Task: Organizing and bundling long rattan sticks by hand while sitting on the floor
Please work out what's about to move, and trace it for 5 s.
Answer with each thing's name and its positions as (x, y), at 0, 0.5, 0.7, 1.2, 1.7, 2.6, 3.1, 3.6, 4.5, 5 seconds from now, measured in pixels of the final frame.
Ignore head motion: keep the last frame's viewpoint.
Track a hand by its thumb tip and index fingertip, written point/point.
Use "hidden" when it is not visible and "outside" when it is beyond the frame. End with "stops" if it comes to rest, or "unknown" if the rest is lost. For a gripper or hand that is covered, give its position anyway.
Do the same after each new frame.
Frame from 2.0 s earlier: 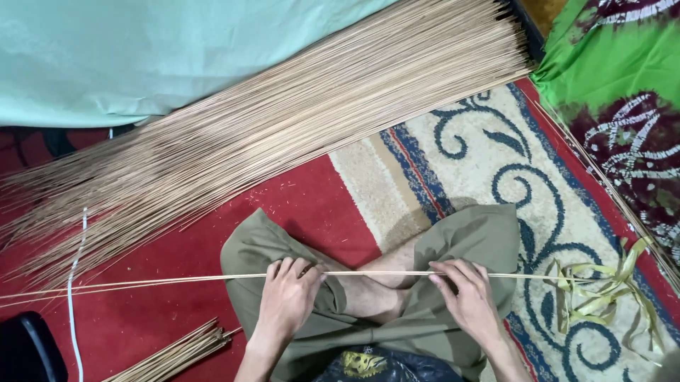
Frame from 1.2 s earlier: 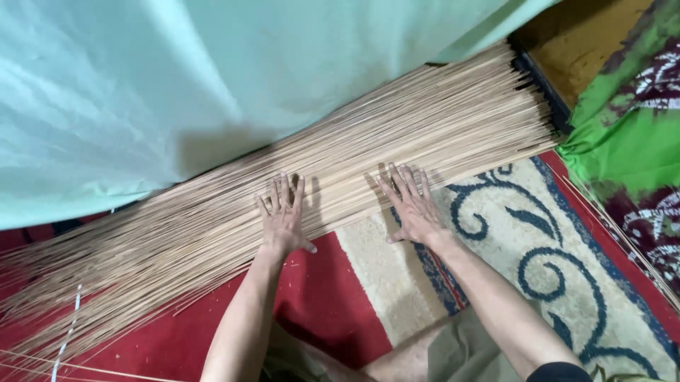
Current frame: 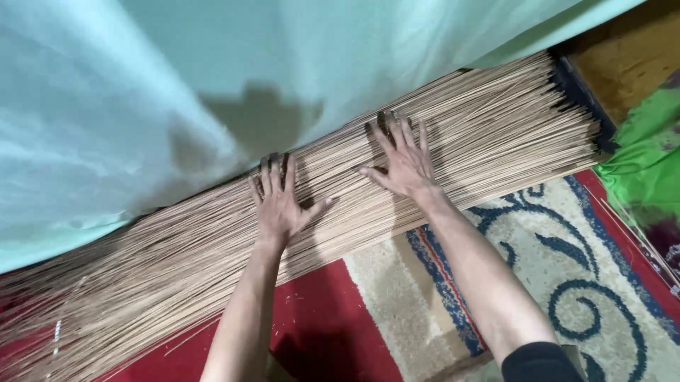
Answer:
large bundle of long rattan sticks: (335, 196) (333, 188) (333, 195) (331, 200) (330, 205) (329, 213) (328, 213) (320, 214) (332, 225) (326, 220)
left hand: (330, 197)/(292, 160) (318, 188)/(289, 180) (303, 183)/(287, 194) (300, 189)/(269, 168) (298, 185)/(279, 183) (290, 187)/(278, 190) (285, 188)/(276, 193) (287, 193)/(273, 196) (280, 211)/(267, 217) (367, 181)/(342, 168)
right hand: (360, 169)/(375, 129) (356, 167)/(372, 148) (357, 139)/(377, 119) (348, 165)/(369, 148) (347, 141)/(361, 116) (336, 162)/(366, 147) (336, 168)/(369, 161) (335, 171)/(373, 176) (392, 174)/(412, 172) (599, 167)/(614, 165)

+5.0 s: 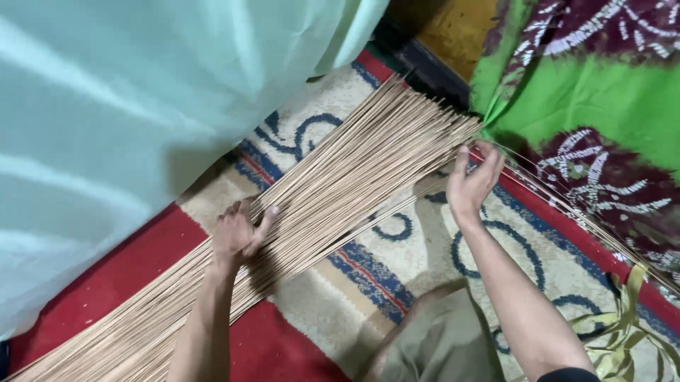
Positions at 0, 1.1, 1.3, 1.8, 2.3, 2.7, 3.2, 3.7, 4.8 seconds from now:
large bundle of long rattan sticks: (250, 260) (271, 254) (276, 253) (274, 253) (275, 255) (274, 253) (279, 264) (284, 259) (277, 307)
green and maroon tie-dye cloth: (590, 111) (608, 117) (610, 118) (610, 116) (597, 112) (587, 108) (605, 107) (611, 108) (586, 122)
left hand: (272, 214)/(253, 208) (353, 198)/(325, 170) (357, 193)/(330, 170) (357, 195)/(331, 185) (359, 199)/(334, 185) (366, 200)/(341, 184) (355, 217)/(334, 201) (357, 218)/(334, 205) (341, 281)/(313, 221)
right hand: (462, 148)/(473, 143) (480, 128)/(492, 126) (485, 128)/(499, 124) (490, 134)/(500, 137) (479, 135)/(493, 129) (475, 122)/(481, 106) (471, 117)/(478, 103) (478, 109)/(474, 109) (347, 224)/(369, 205)

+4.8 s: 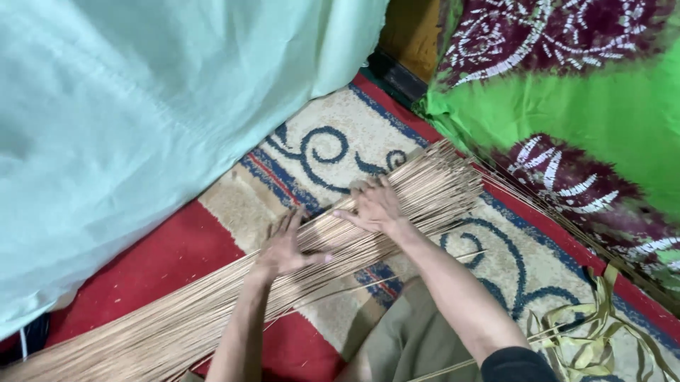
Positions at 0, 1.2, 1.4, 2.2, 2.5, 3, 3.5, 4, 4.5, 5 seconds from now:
large bundle of long rattan sticks: (271, 284) (287, 291) (295, 296) (298, 308) (299, 304) (308, 301) (302, 309) (300, 322) (296, 325) (294, 329)
left hand: (330, 260)/(305, 207) (273, 323)/(273, 280) (278, 326)/(280, 282) (297, 328)/(302, 285) (301, 329)/(304, 284) (304, 328)/(303, 286) (305, 336)/(304, 298) (310, 359)/(300, 301) (305, 350)/(306, 338) (307, 375)/(306, 368)
right hand: (336, 209)/(357, 194) (354, 290)/(330, 251) (363, 292)/(340, 254) (382, 299)/(358, 259) (383, 297)/(361, 258) (389, 298)/(365, 262) (390, 297)/(368, 262) (387, 322)/(359, 272) (371, 322)/(368, 313) (381, 346)/(383, 339)

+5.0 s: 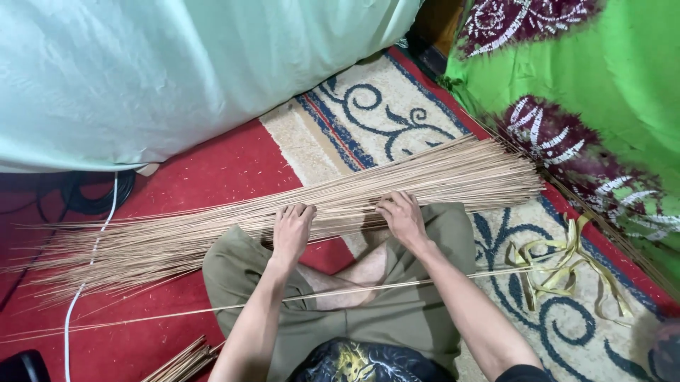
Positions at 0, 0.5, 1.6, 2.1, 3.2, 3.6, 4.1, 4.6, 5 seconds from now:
small bunch of thin rattan sticks: (313, 296) (313, 296) (323, 277) (326, 281) (310, 279) (326, 289) (326, 304) (324, 312) (327, 307)
left hand: (314, 213)/(315, 211) (296, 254)/(297, 249) (282, 284)/(279, 283) (288, 289)/(285, 288) (261, 270)/(259, 271) (265, 283)/(260, 284) (281, 301)/(275, 296) (289, 313)/(283, 309) (287, 308)/(283, 300)
right hand: (375, 208)/(377, 207) (399, 230)/(399, 229) (408, 266)/(407, 263) (410, 273)/(407, 267) (390, 237)/(395, 241) (395, 261)/(397, 265) (408, 281)/(409, 282) (411, 294)/(414, 291) (411, 289)/(412, 287)

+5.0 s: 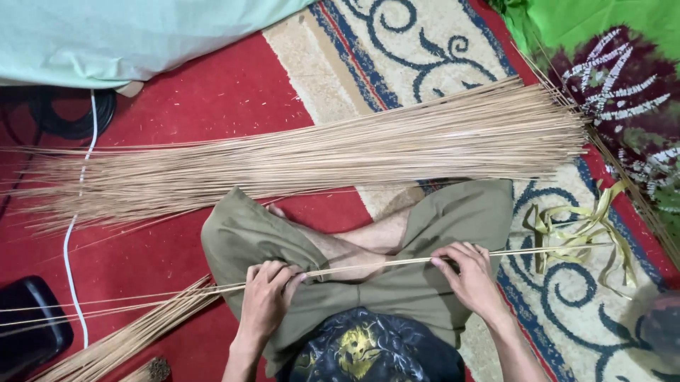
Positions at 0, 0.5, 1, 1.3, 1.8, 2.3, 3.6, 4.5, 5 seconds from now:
small bunch of thin rattan sticks: (342, 270) (345, 261) (345, 261) (345, 261) (345, 261) (345, 261) (343, 258) stops
left hand: (305, 279)/(301, 270) (320, 215)/(312, 206) (330, 172)/(331, 162) (329, 166)/(330, 160) (323, 164)/(324, 162) (319, 247)/(324, 244) (322, 266)/(322, 260) stops
right hand: (433, 263)/(434, 260) (436, 212)/(433, 206) (417, 160)/(417, 153) (418, 158)/(419, 155) (421, 161)/(422, 157) (437, 237)/(434, 233) (434, 249)/(431, 245) (430, 252)/(428, 250) (429, 251)/(428, 249)

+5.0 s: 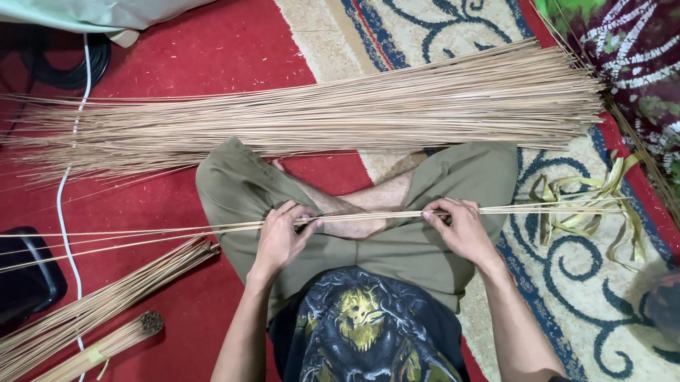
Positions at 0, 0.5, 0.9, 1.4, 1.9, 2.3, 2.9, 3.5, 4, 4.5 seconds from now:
left hand: (319, 225)/(316, 219) (318, 222)/(314, 219) (324, 219)/(314, 217) (325, 175)/(314, 164) (327, 140)/(327, 126) (333, 137)/(331, 115) (334, 161)/(344, 154) (330, 222)/(331, 208) (317, 223)/(315, 213) (320, 225)/(314, 217)
right hand: (427, 217)/(426, 216) (423, 215)/(424, 216) (416, 213)/(424, 216) (424, 173)/(429, 167) (424, 136)/(422, 128) (421, 129)/(423, 128) (452, 154)/(447, 152) (447, 216)/(445, 210) (437, 215)/(435, 211) (425, 215)/(431, 213)

